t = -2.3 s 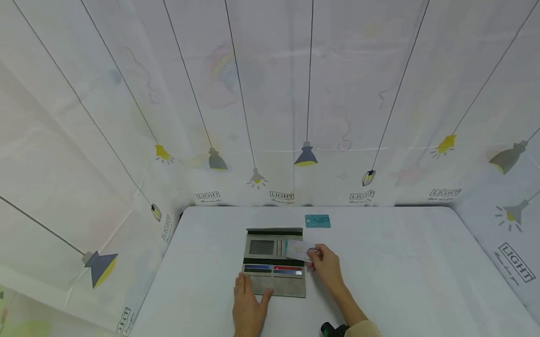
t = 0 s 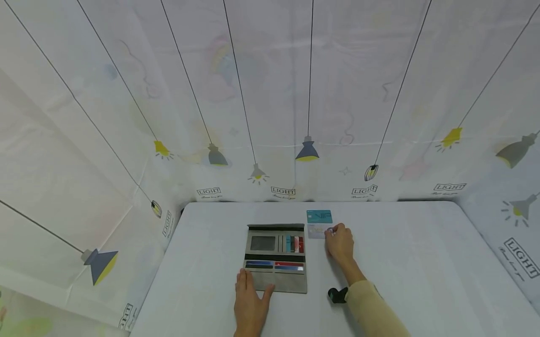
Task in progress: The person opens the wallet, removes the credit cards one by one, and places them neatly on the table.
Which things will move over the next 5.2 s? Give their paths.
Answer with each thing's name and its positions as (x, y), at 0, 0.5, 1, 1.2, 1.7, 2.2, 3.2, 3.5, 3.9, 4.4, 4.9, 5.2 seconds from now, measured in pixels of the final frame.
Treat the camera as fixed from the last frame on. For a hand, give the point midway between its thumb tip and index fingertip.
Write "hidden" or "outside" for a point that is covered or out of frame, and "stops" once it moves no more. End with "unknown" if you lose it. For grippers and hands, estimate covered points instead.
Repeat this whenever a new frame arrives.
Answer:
right hand: (336, 230) (337, 229) (326, 236) (320, 241) (309, 255) (304, 264) (302, 265) (301, 265) (300, 265) (300, 264) (302, 260) (303, 257)

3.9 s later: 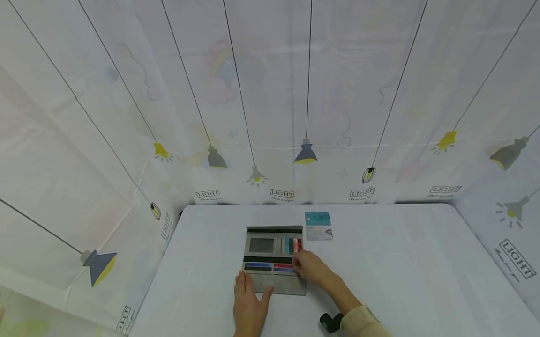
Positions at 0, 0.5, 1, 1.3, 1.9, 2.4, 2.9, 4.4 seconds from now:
blue VIP card: (288, 270) (287, 269) (287, 268) (287, 268) (288, 266) (288, 264) (289, 261) (302, 250)
right hand: (299, 266) (299, 266) (300, 262) (301, 259) (301, 260) (301, 257) (301, 259) (313, 252)

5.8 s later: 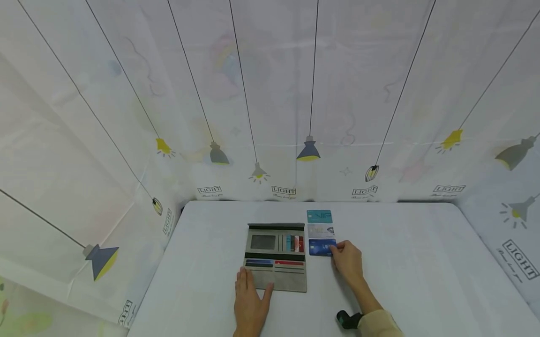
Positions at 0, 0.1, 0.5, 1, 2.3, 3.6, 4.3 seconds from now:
right hand: (339, 245) (339, 245) (339, 245) (340, 245) (339, 245) (328, 249) (303, 258)

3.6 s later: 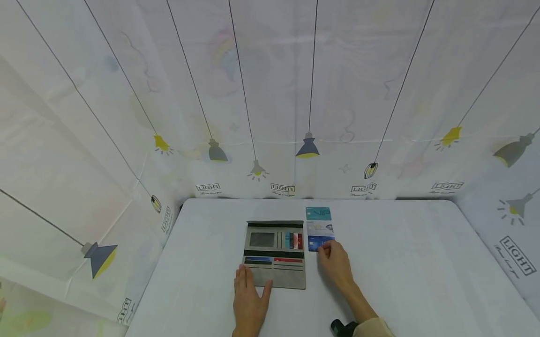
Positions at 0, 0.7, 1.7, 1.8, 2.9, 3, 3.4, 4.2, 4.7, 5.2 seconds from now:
red VIP card: (288, 260) (288, 260) (287, 260) (287, 259) (287, 256) (287, 255) (291, 248) (305, 250) (315, 256) (327, 262)
right hand: (326, 246) (302, 255) (298, 255) (298, 254) (299, 252) (300, 251) (303, 244) (315, 247) (328, 248) (338, 253)

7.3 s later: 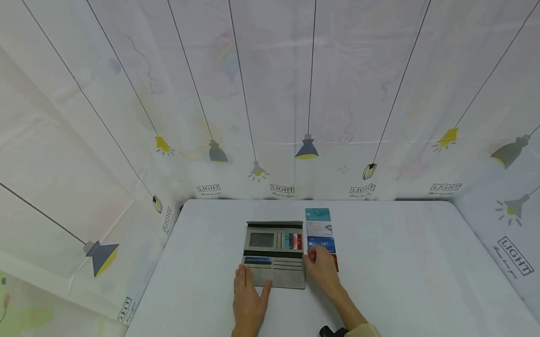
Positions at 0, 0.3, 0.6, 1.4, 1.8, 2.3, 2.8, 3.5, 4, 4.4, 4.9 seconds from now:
right hand: (311, 253) (294, 253) (286, 255) (274, 262) stops

